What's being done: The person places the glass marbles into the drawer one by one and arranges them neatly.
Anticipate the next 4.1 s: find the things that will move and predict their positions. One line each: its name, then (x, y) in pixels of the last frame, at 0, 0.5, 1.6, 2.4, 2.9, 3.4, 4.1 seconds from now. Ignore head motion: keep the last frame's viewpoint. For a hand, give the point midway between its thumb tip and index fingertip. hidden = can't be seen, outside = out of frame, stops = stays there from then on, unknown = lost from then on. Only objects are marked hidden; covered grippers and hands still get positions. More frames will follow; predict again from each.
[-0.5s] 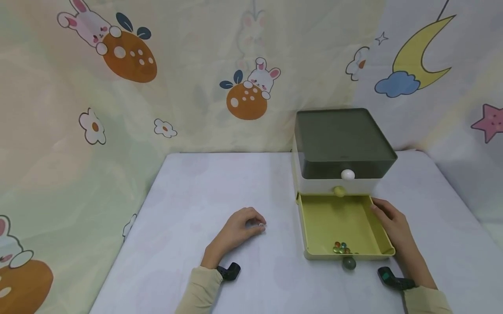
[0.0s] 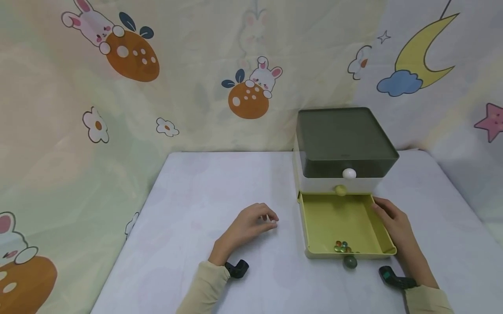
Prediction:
clear glass marble: (277, 222) (305, 220) (329, 232) stops
left hand: (279, 225) (306, 224) (333, 234) (326, 237) (328, 207) (310, 170) (307, 146)
right hand: (375, 201) (376, 201) (375, 201) (375, 201) (376, 202) (398, 219) (384, 267)

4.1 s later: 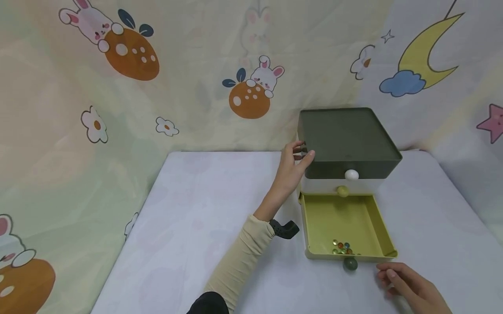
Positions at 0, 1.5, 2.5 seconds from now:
yellow-green drawer with dark green knob: (346, 227) (339, 204) (335, 198)
right hand: (386, 269) (344, 230) (338, 209)

